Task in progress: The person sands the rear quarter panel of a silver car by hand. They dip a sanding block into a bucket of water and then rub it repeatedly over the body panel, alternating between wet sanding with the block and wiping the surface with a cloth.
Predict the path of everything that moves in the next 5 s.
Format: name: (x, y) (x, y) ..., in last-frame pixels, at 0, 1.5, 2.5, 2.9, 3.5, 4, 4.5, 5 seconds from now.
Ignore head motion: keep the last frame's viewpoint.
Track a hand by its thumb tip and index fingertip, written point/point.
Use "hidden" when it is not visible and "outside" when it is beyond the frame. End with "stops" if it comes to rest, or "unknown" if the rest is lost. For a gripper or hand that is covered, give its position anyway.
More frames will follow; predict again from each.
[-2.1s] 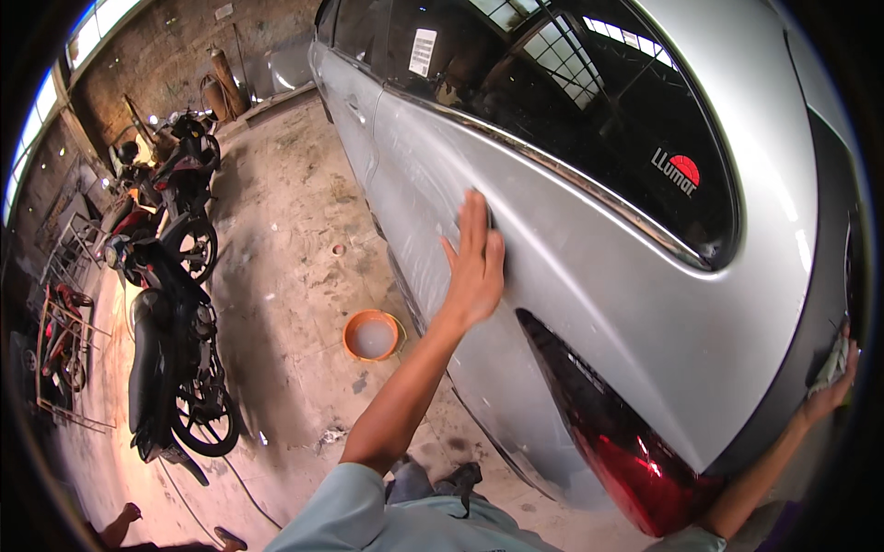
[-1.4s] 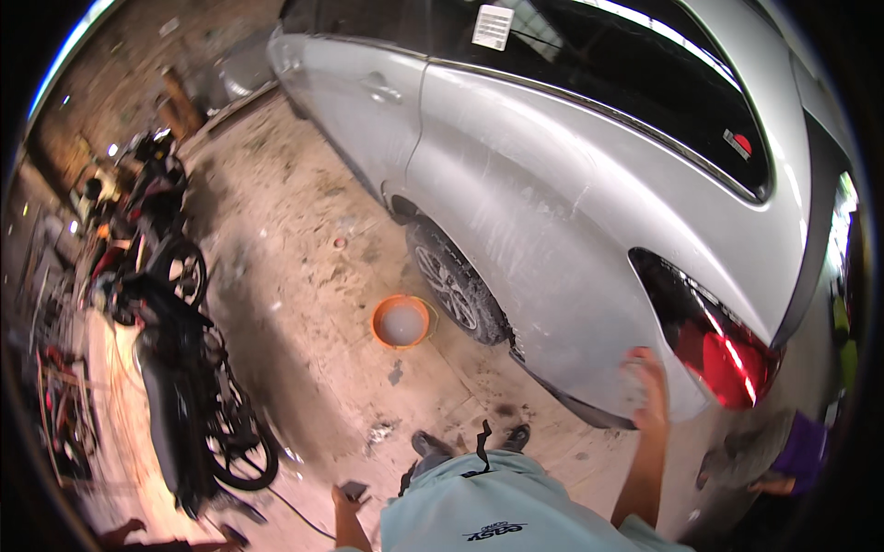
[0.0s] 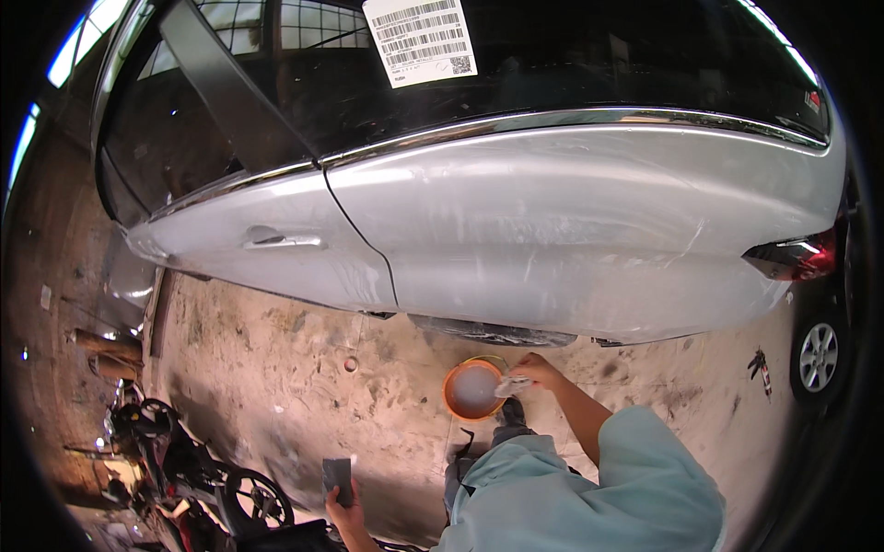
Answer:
dark grey sandpaper block: (337, 480) hidden (482, 386) (477, 382) (493, 388) (510, 394) (588, 287) (466, 186)
light grey cloth: (512, 385) (467, 405) hidden hidden hidden hidden hidden hidden
left hand: (335, 491)/(333, 481) (466, 395)/(475, 385) (469, 382)/(468, 376) (468, 378)/(471, 370) (466, 393)/(465, 392) (428, 368)/(430, 362) (260, 277)/(260, 264) (176, 193)/(165, 173)
right hand: (508, 376)/(516, 373) (469, 405)/(478, 399) (482, 390)/(486, 387) (478, 392)/(483, 389) (468, 401)/(472, 397) (512, 403)/(513, 398) (560, 310)/(603, 284) (427, 165)/(489, 161)

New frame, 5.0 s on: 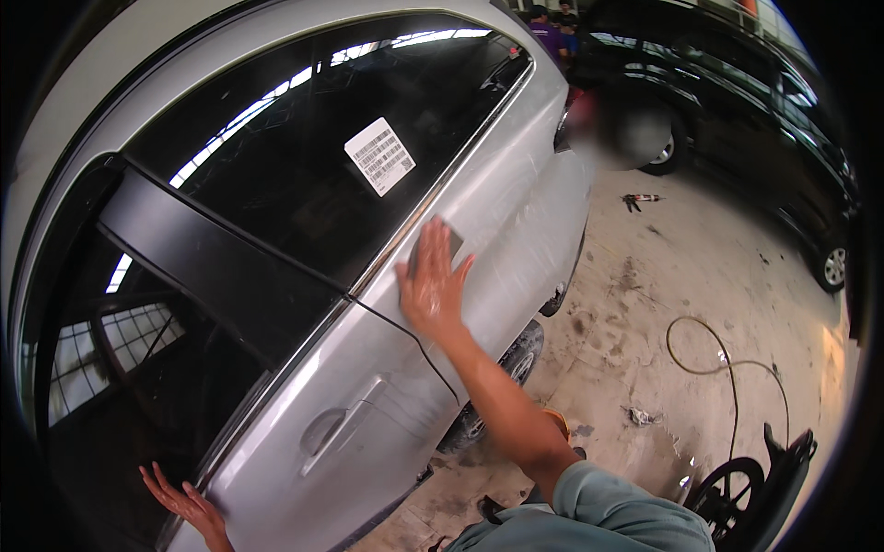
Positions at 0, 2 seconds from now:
dark grey sandpaper block: (435, 248) (473, 192)
right hand: (402, 262)/(435, 225) (461, 196)/(482, 160)

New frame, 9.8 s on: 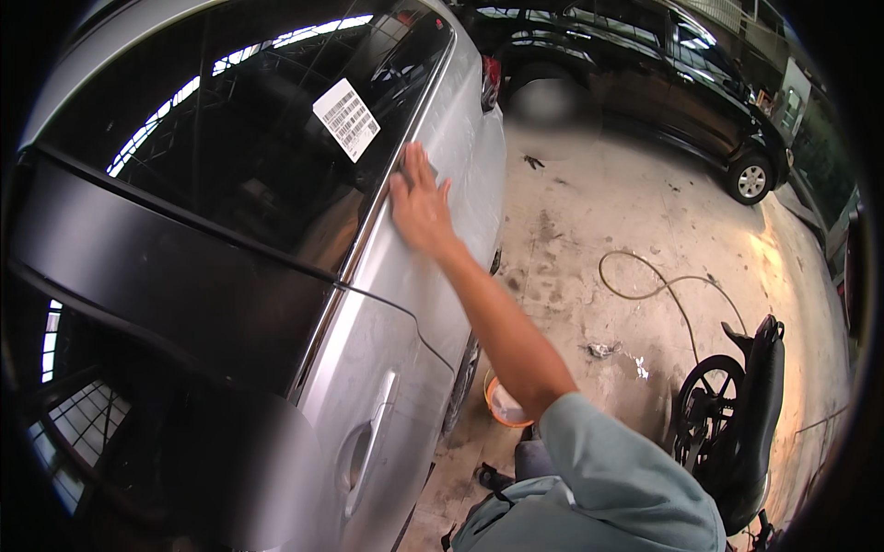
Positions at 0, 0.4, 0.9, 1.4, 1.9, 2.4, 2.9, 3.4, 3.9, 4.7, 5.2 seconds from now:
dark grey sandpaper block: (417, 168) (492, 189) (413, 207) (421, 177) (442, 145) (460, 103) (430, 155) (452, 101) (445, 115) (433, 153) (445, 110)
right hand: (396, 186)/(411, 155) (499, 193)/(487, 178) (385, 229)/(407, 185) (413, 179)/(427, 149) (433, 159)/(442, 132) (436, 121)/(452, 101) (414, 163)/(427, 126) (438, 119)/(449, 96) (435, 124)/(442, 97) (420, 165)/(427, 122) (432, 131)/(442, 100)

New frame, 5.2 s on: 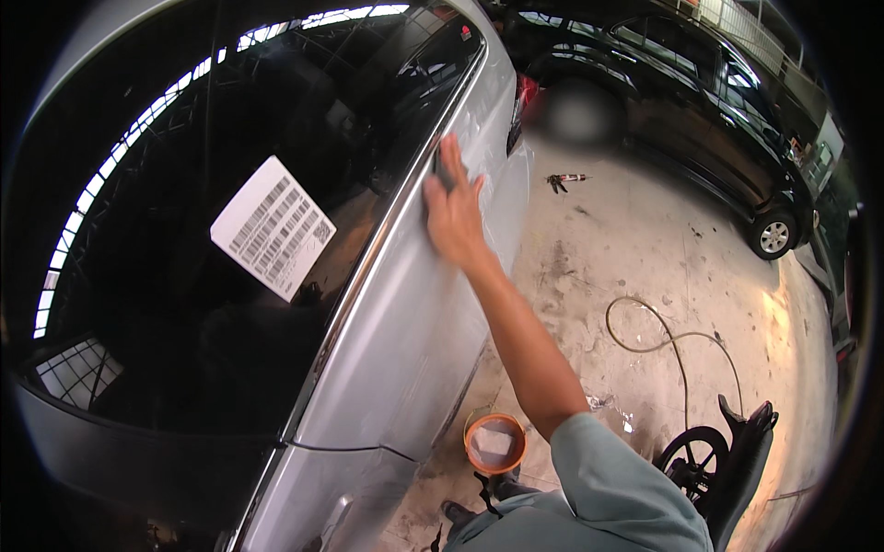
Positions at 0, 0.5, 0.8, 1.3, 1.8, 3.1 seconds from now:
dark grey sandpaper block: (446, 166) (406, 242) (424, 214) (381, 308) (455, 183) (405, 250)
right hand: (425, 196)/(445, 150) (396, 258)/(419, 203) (393, 253)/(421, 196) (363, 324)/(385, 259) (426, 218)/(452, 174) (389, 257)/(413, 199)

